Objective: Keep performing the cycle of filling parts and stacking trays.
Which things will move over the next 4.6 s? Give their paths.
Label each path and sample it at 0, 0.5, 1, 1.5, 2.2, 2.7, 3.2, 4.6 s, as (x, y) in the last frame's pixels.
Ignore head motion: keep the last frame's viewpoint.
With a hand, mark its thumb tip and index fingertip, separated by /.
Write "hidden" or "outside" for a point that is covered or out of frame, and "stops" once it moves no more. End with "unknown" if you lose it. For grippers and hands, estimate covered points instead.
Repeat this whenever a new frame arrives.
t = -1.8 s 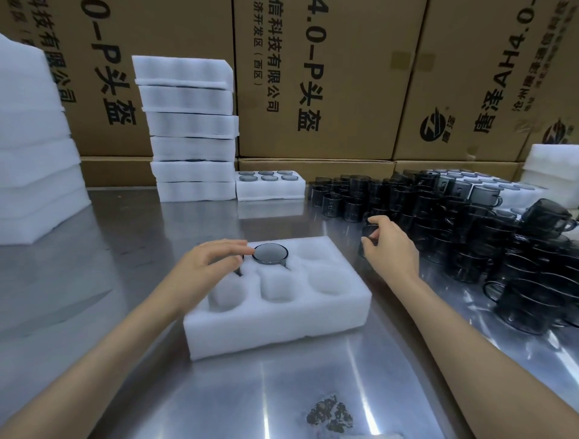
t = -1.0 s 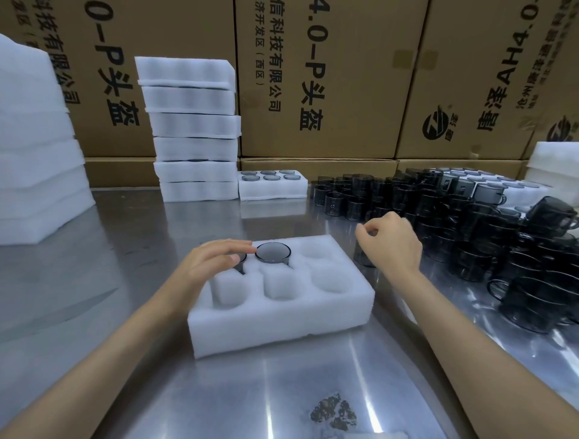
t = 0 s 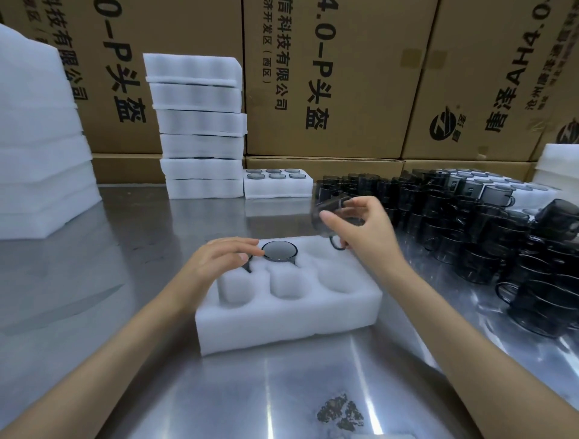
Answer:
smoked glass mug: (333, 214) (325, 238) (324, 240) (322, 246) stops
smoked glass mug: hidden hidden hidden hidden hidden (498, 233) (319, 204) (230, 284)
left hand: (244, 258)/(267, 255) (246, 259)/(269, 255) (256, 257)/(271, 245) (302, 275)/(319, 237) (313, 269)/(321, 248) (313, 271)/(322, 246) (245, 234)/(270, 228) (207, 288)/(215, 276)
right hand: (322, 212)/(342, 204) (305, 244)/(321, 224) (337, 216)/(328, 198) (335, 239)/(317, 226) (416, 224)/(434, 203) (474, 243)/(496, 230) (340, 219)/(335, 216) (226, 302)/(212, 251)

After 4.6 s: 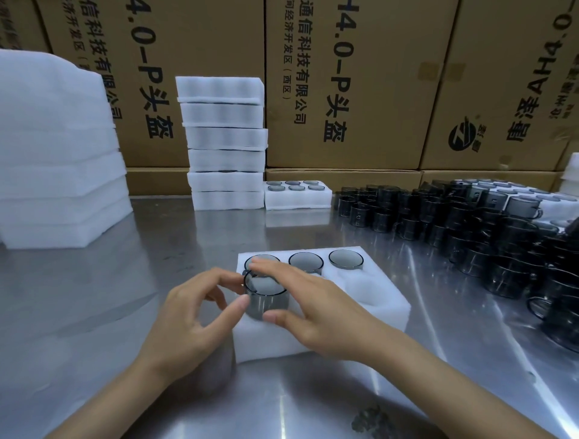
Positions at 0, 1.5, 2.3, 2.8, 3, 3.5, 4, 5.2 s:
white foam tray: (324, 294) (324, 294) (324, 294) (324, 294) (319, 291) (311, 281) (318, 275) (318, 275)
smoked glass mug: (266, 293) (278, 265) stops
smoked glass mug: hidden hidden (503, 238) (406, 215) (344, 234) (322, 248) (317, 258) (313, 269)
left hand: (245, 297)/(250, 286) (274, 326)/(275, 303) (282, 323)/(276, 306) (278, 320)/(276, 301) (277, 307)/(275, 294) (281, 289)/(276, 281) (281, 288)/(279, 282) (297, 296)/(303, 278)
right hand: (261, 311)/(247, 262) (375, 239)/(368, 234) (488, 256)/(490, 238) (401, 215)/(403, 209) (336, 238)/(348, 239) (309, 256)/(314, 242) (293, 272)/(303, 231) (324, 262)/(312, 248)

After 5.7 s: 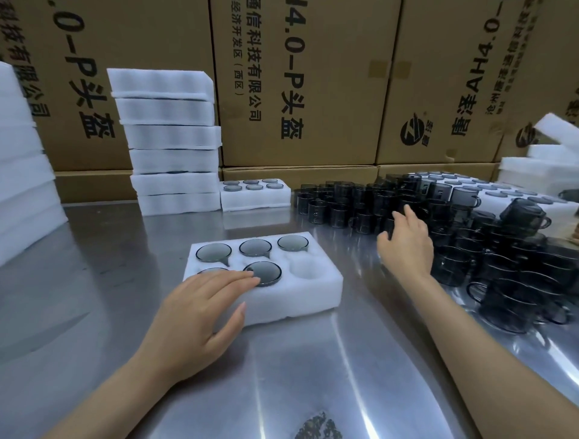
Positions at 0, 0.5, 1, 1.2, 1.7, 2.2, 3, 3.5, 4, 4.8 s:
smoked glass mug: hidden (402, 205) (409, 210) (368, 208) (297, 243) (301, 251) (307, 258) (308, 261) (308, 271) (306, 269)
left hand: (242, 301)/(256, 285) (237, 295)/(254, 284) (237, 295)/(254, 284) (237, 295)/(254, 284) (239, 296)/(253, 284) (240, 298)/(253, 284) (241, 299)/(252, 284) (254, 305)/(263, 284) (300, 306)/(293, 267) (207, 259)/(192, 228)
right hand: (387, 230)/(397, 210) (388, 214)/(398, 196) (406, 215)/(413, 216) (371, 208)/(372, 206) (297, 258)/(309, 258) (296, 259)/(293, 232) (297, 259)/(301, 242) (298, 273)/(302, 232) (313, 273)/(293, 242) (334, 246)/(335, 279)

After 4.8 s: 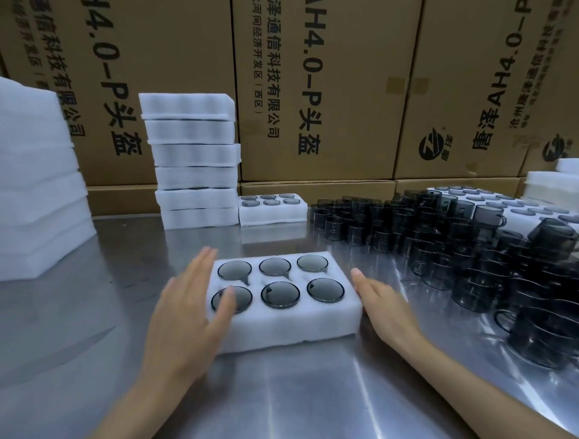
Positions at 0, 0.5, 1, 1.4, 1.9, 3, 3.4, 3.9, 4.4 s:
white foam tray: (279, 300) (290, 264) (301, 206) hidden hidden (271, 190) stops
white foam tray: (27, 113) (27, 113) (27, 113) (27, 113) (27, 113) (27, 113) outside outside (34, 80)
smoked glass mug: (312, 263) (312, 221) (309, 175) hidden hidden (265, 165) (265, 165) (265, 165) hidden
smoked glass mug: (232, 300) (242, 274) (266, 206) hidden hidden (249, 184) stops
smoked glass mug: (280, 294) (289, 266) (302, 201) hidden hidden (270, 183) stops
smoked glass mug: (325, 290) (334, 258) (336, 197) hidden hidden (292, 183) stops
left hand: (229, 280)/(214, 248) (250, 282)/(244, 253) (287, 281)/(264, 253) unknown
right hand: (353, 267)/(354, 300) (346, 260)/(331, 255) (309, 204)/(303, 208) unknown

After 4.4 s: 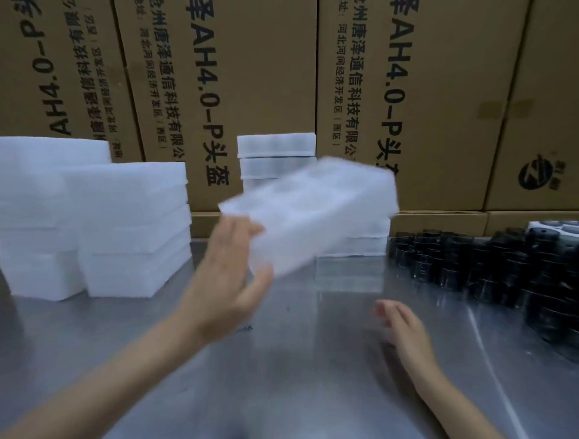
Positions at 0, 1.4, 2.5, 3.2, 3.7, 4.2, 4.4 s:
white foam tray: (309, 213) (400, 366) (407, 370) stops
smoked glass mug: hidden (514, 272) (351, 306) (347, 314) (344, 321) stops
left hand: (268, 265)/(264, 235) (320, 306)/(339, 310) (332, 322)/(325, 299) (322, 319)/(321, 291) (327, 343)/(340, 317) (330, 331)/(343, 322) (333, 332)/(347, 325)
right hand: (384, 306)/(373, 308) (506, 280)/(524, 260) (335, 285)/(358, 303) (363, 286)/(353, 291) (360, 330)/(344, 305) (465, 283)/(455, 278) (484, 303)/(490, 290)

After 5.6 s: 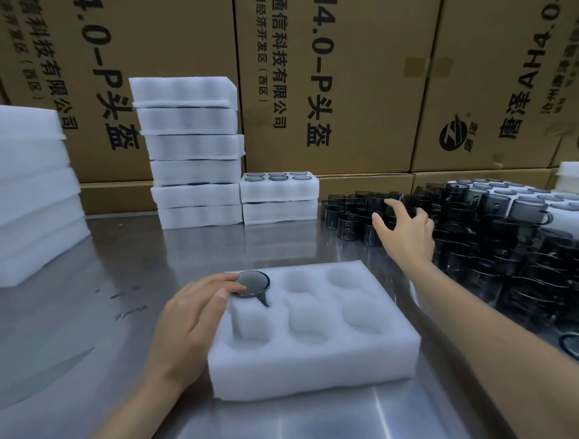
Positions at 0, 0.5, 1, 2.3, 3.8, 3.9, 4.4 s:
smoked glass mug: (394, 217) (358, 220) (330, 246) (299, 272) (297, 285) stops
smoked glass mug: hidden hidden hidden hidden (466, 262) (463, 262) (352, 243)
left hand: (220, 287)/(248, 290) (220, 290)/(246, 294) (250, 276)/(255, 256) (311, 278)/(295, 233) (282, 297)/(291, 312) (284, 299)/(299, 314) (284, 303)/(289, 318)
right hand: (376, 214)/(388, 201) (329, 229)/(368, 197) (341, 228)/(316, 244) (308, 254)/(300, 251) (425, 274)/(457, 271) (422, 273)/(445, 278) (349, 244)/(354, 257)

